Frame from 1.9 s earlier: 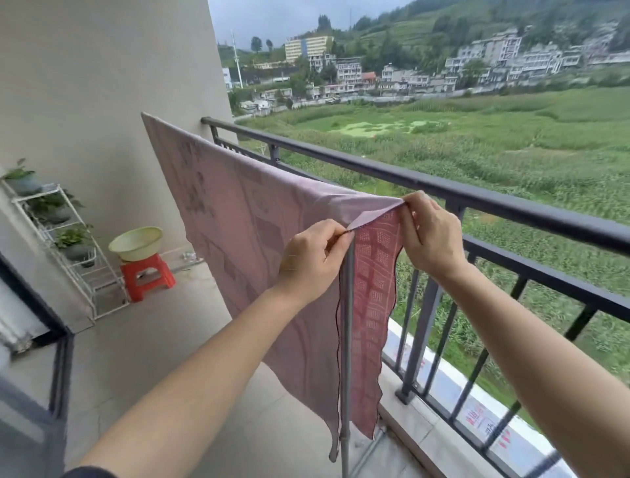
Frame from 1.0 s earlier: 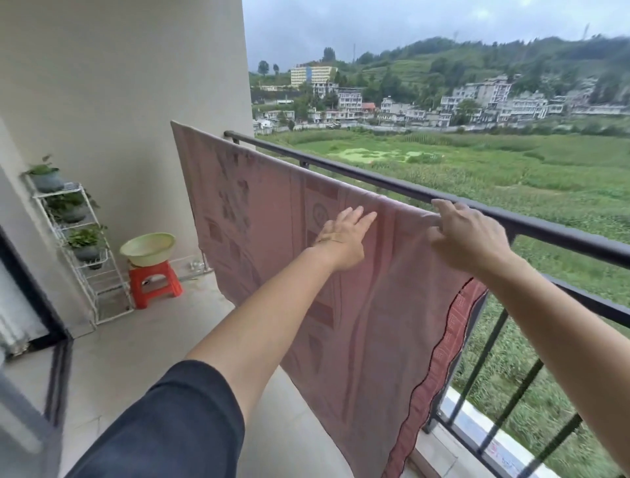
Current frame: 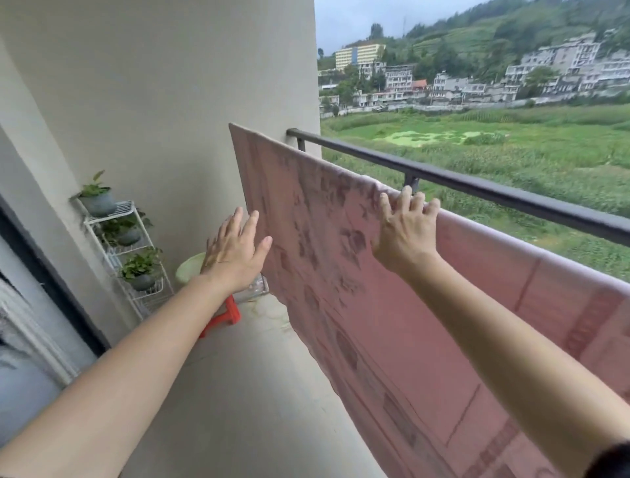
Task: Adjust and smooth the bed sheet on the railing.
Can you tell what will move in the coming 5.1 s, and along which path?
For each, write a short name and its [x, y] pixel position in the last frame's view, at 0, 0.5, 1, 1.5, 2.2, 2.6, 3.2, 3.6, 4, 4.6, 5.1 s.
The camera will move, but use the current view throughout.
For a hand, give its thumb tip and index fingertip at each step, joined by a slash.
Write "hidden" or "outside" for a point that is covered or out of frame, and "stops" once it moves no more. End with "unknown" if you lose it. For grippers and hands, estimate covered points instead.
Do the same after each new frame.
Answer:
pink patterned bed sheet: [359, 286] [306, 230] [295, 217] [288, 213] [267, 187] [246, 179] [253, 172] [255, 171] [249, 170] [246, 169] [247, 176]
left hand: [266, 238]/[253, 211] [303, 179]/[307, 162] [312, 158]/[317, 158] [292, 147]/[298, 155] [259, 138]/[267, 136] [237, 135]/[243, 128] [233, 132]/[236, 136] [231, 135]/[232, 136] [230, 125]/[229, 133] [234, 119]/[231, 122] [228, 122]/[230, 126]
right hand: [374, 234]/[388, 193] [345, 178]/[361, 173] [368, 177]/[384, 186] [335, 160]/[357, 166] [294, 144]/[305, 158] [252, 139]/[265, 135] [229, 163]/[235, 167] [236, 178]/[241, 182] [239, 178]/[240, 182] [233, 171]/[237, 179] [229, 129]/[231, 124]

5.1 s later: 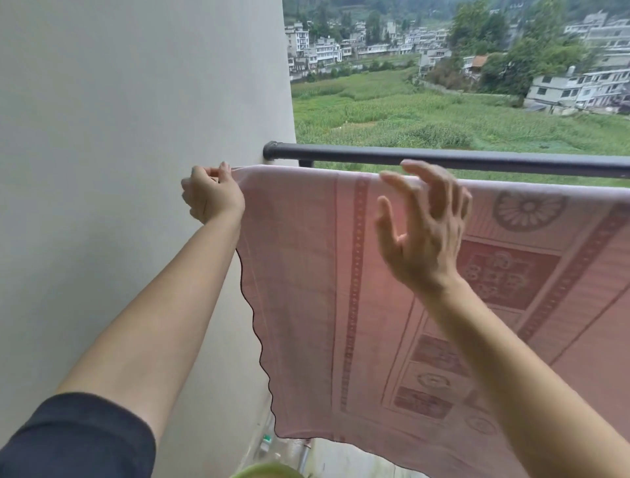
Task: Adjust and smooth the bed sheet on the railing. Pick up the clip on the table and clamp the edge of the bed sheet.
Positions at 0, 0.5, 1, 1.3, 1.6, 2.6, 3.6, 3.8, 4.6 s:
pink patterned bed sheet: [443, 320] outside stops
left hand: [214, 164]/[214, 174] [346, 211]/[324, 188] outside outside unknown
right hand: [381, 196]/[388, 174] [595, 292]/outside outside unknown

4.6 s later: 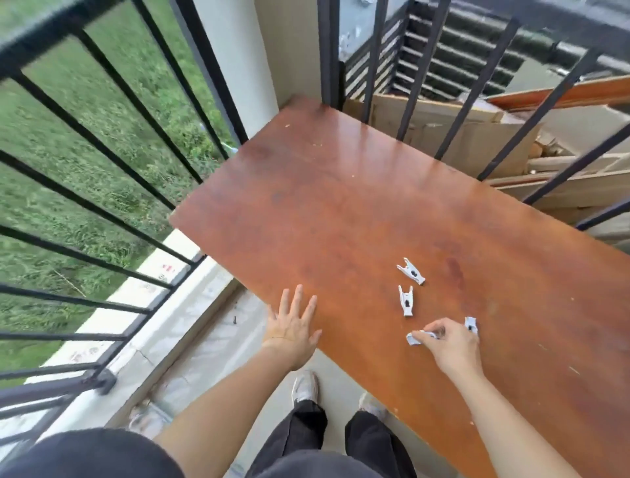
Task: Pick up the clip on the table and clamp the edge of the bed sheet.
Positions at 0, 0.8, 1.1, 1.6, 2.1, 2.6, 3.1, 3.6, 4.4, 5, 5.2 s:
white plastic clip: [420, 337] outside outside outside outside outside outside outside hidden hidden hidden
left hand: [320, 325]/[313, 292] outside outside outside outside outside outside outside outside outside outside
right hand: [411, 333]/[422, 334] outside outside outside outside outside outside outside unknown

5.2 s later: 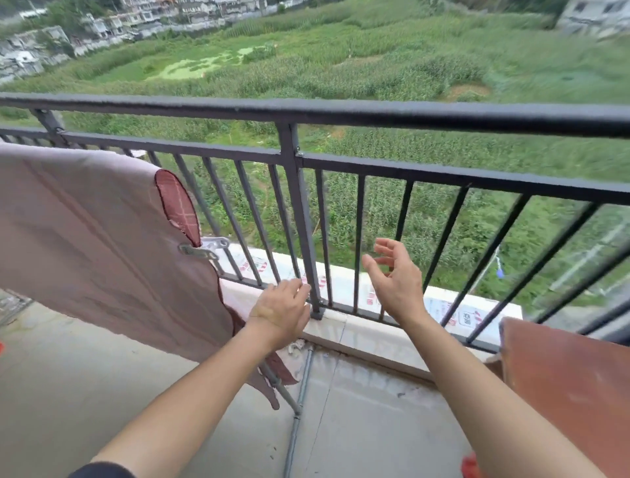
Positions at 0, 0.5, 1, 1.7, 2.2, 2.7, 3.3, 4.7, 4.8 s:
pink patterned bed sheet: [98, 251] [98, 251] [98, 251] [98, 251] [98, 251] [98, 251] [113, 239] [165, 292] [165, 293]
white plastic clip: hidden outside outside outside outside [402, 359] [333, 340] [252, 343] [253, 339]
left hand: [308, 306]/[305, 291] [528, 423]/[529, 404] outside outside outside/[512, 469] [299, 358]/[277, 360] [272, 322]/[252, 352] [257, 369]/[257, 365] [255, 370]/[255, 362]
right hand: [364, 256]/[375, 241] outside outside outside outside [394, 363]/[412, 368] [331, 345]/[346, 346] [264, 346]/[268, 344] [264, 342]/[268, 341]

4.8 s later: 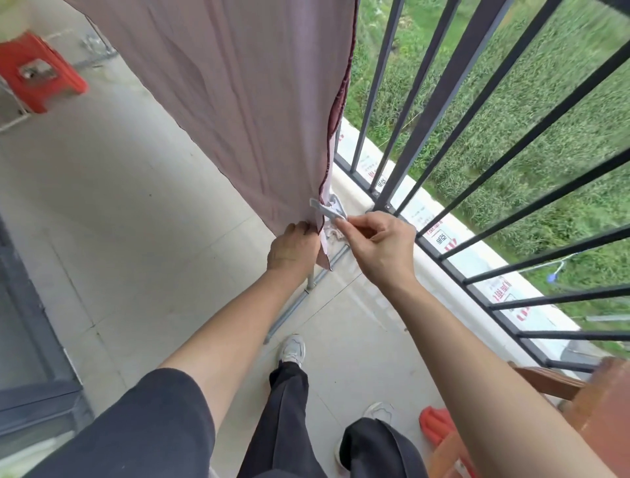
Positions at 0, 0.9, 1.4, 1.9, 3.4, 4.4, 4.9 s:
pink patterned bed sheet: [241, 99] outside stops
white plastic clip: outside outside outside hidden [101, 132] outside outside
left hand: [306, 240]/[308, 232] [350, 274]/[344, 267] [525, 442]/[546, 417] outside [5, 112]/outside outside outside
right hand: [340, 220]/[345, 221] [441, 271]/[455, 258] outside outside [95, 142]/[130, 159] outside outside

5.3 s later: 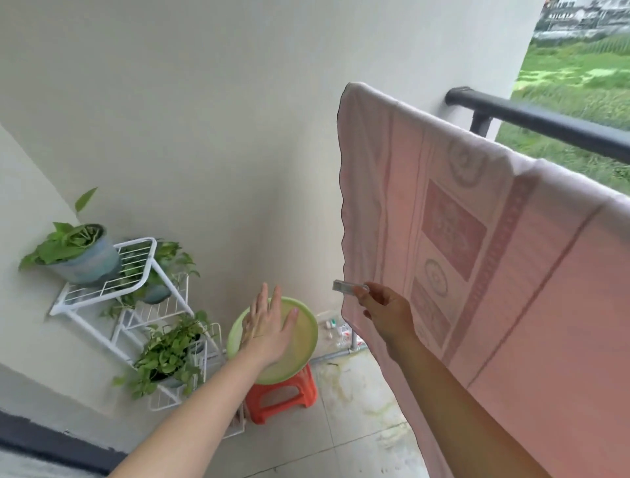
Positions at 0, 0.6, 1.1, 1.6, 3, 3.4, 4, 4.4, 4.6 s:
pink patterned bed sheet: [502, 276] [502, 276] [497, 255] [501, 265] [479, 262] [474, 264] [518, 318] stops
white plastic clip: [349, 288] [331, 221] [340, 223] [326, 169] [329, 135] [343, 150] stops
left hand: [294, 307]/[276, 285] [314, 226]/[302, 212] [354, 182]/[365, 179] [353, 182]/[359, 188] [350, 168]/[356, 172] [348, 168]/[355, 172] [324, 174]/[328, 172] [352, 237]/[362, 229] [386, 265]/[397, 259]
right hand: [357, 288]/[360, 285] [345, 233]/[346, 231] [355, 233]/[357, 233] [338, 174]/[344, 174] [328, 133]/[332, 129] [338, 147]/[342, 145] [338, 161]/[342, 150] [380, 292]/[406, 281] [418, 329]/[459, 322]

